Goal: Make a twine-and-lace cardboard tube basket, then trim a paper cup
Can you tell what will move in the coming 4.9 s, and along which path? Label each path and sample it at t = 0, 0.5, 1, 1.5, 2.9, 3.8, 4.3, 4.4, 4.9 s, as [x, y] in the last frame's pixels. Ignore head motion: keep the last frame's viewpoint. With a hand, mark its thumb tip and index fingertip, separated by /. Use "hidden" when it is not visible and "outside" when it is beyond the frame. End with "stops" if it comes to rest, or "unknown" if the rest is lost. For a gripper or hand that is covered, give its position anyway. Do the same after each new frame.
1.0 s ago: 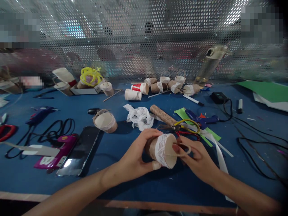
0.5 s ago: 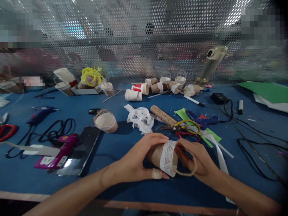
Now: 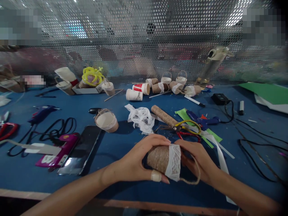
twine-wrapped basket with lace trim and handle: [165, 161] [170, 157] [171, 155] [173, 152] [170, 144] stops
left hand: [167, 188]/[171, 147] [165, 179]/[169, 142] [165, 172]/[167, 138] [161, 163]/[166, 136] [153, 141]/[159, 139] [152, 146]/[155, 143] [151, 144]/[155, 142] [152, 144]/[155, 142] [152, 142]/[155, 142]
right hand: [175, 150]/[177, 158] [177, 148]/[178, 156] [174, 148]/[174, 154] [177, 148]/[175, 154] [177, 141]/[181, 154] [179, 144]/[181, 154] [180, 145]/[180, 154] [180, 145]/[180, 154] [179, 145]/[185, 156]

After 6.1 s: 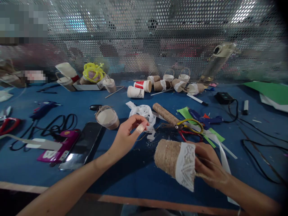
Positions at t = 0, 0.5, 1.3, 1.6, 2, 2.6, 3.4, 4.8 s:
twine-wrapped basket with lace trim and handle: [176, 161] [173, 159] [172, 154] [173, 155] [169, 154] [169, 154] [169, 162] [168, 163]
left hand: [146, 124]/[148, 126] [153, 146]/[157, 146] [154, 147]/[159, 145] [153, 150]/[158, 148] [153, 148]/[158, 149] [153, 144]/[157, 145] [157, 150]/[162, 151] [154, 146]/[159, 149]
right hand: [186, 151]/[192, 165] [184, 150]/[189, 162] [183, 144]/[187, 155] [183, 144]/[186, 153] [181, 148]/[177, 147] [183, 148]/[175, 147] [180, 153]/[172, 150] [180, 153]/[171, 153]

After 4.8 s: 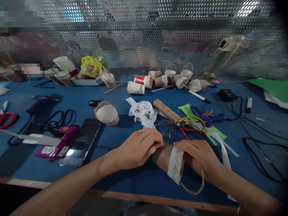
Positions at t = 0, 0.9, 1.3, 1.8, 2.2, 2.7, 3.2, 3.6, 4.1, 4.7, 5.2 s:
twine-wrapped basket with lace trim and handle: [169, 161] [169, 158] [171, 160] [179, 170] [178, 172] [174, 173] [174, 174] [179, 177] [179, 172] [173, 177] [174, 179]
left hand: [155, 143]/[160, 147] [158, 148]/[163, 149] [153, 136]/[159, 136] [143, 118]/[144, 125] [155, 133]/[161, 134] [160, 157]/[164, 158] [158, 149]/[162, 152] [165, 161]/[165, 155] [169, 186]/[175, 153] [165, 167]/[169, 165] [164, 166]/[168, 165]
right hand: [181, 150]/[172, 151] [183, 149]/[176, 147] [185, 150]/[177, 147] [193, 156]/[184, 151] [191, 159]/[181, 155] [183, 155]/[176, 156] [182, 159]/[175, 157] [193, 162]/[180, 159] [191, 158]/[183, 161] [179, 156]/[174, 163] [178, 163]/[173, 164]

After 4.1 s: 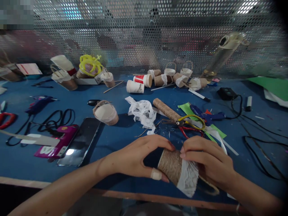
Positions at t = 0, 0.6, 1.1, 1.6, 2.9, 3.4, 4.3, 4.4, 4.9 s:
twine-wrapped basket with lace trim and handle: [178, 171] [173, 176] [173, 178] [173, 178] [173, 159] stops
left hand: [168, 186]/[175, 152] [165, 166]/[169, 164] [164, 165]/[168, 164] [165, 160]/[168, 161] [162, 166]/[167, 161] [164, 157]/[167, 154] [162, 158]/[167, 156] [163, 158]/[166, 156] [165, 161]/[165, 159]
right hand: [190, 157]/[183, 160] [178, 155]/[173, 162] [177, 162]/[173, 163] [176, 161]/[173, 164] [183, 157]/[175, 157] [182, 154]/[175, 155] [181, 157]/[174, 156] [182, 157]/[174, 156] [184, 161]/[174, 158]

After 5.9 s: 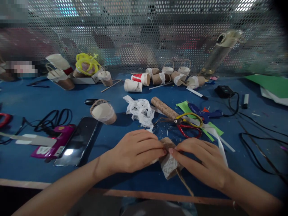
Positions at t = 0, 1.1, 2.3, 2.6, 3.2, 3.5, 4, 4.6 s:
twine-wrapped basket with lace trim and handle: [169, 159] [169, 159] [170, 160] [169, 161] [169, 170] [173, 178] [180, 184] [178, 183]
left hand: [160, 158]/[166, 155] [160, 154]/[161, 155] [159, 154]/[163, 152] [159, 151]/[162, 149] [160, 151]/[161, 150] [152, 134]/[153, 134] [152, 139]/[158, 140] [160, 154]/[165, 154]
right hand: [181, 155]/[171, 154] [182, 158]/[171, 156] [181, 157]/[172, 154] [179, 155]/[171, 153] [180, 150]/[174, 157] [182, 157]/[178, 161] [187, 168]/[183, 168] [184, 170]/[178, 168]

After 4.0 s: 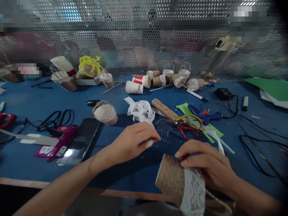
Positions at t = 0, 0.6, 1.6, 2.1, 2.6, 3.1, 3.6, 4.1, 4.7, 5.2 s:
twine-wrapped basket with lace trim and handle: [180, 184] [178, 183] [171, 178] [172, 181] [172, 178] [171, 182] [172, 179] [173, 182] [175, 181] [170, 155]
left hand: [153, 139]/[159, 141] [161, 154]/[165, 154] [155, 149]/[159, 151] [157, 152]/[160, 154] [156, 150]/[162, 149] [157, 149]/[159, 149] [160, 156]/[162, 154] [159, 156]/[160, 157] [158, 146]/[162, 146] [164, 172]/[168, 142]
right hand: [187, 168]/[183, 168] [184, 170]/[178, 168] [177, 162]/[174, 164] [179, 166]/[174, 168] [179, 162]/[175, 164] [179, 166]/[171, 166] [179, 168]/[174, 175] [179, 166]/[173, 170] [184, 170]/[176, 178] [177, 142]/[173, 143]

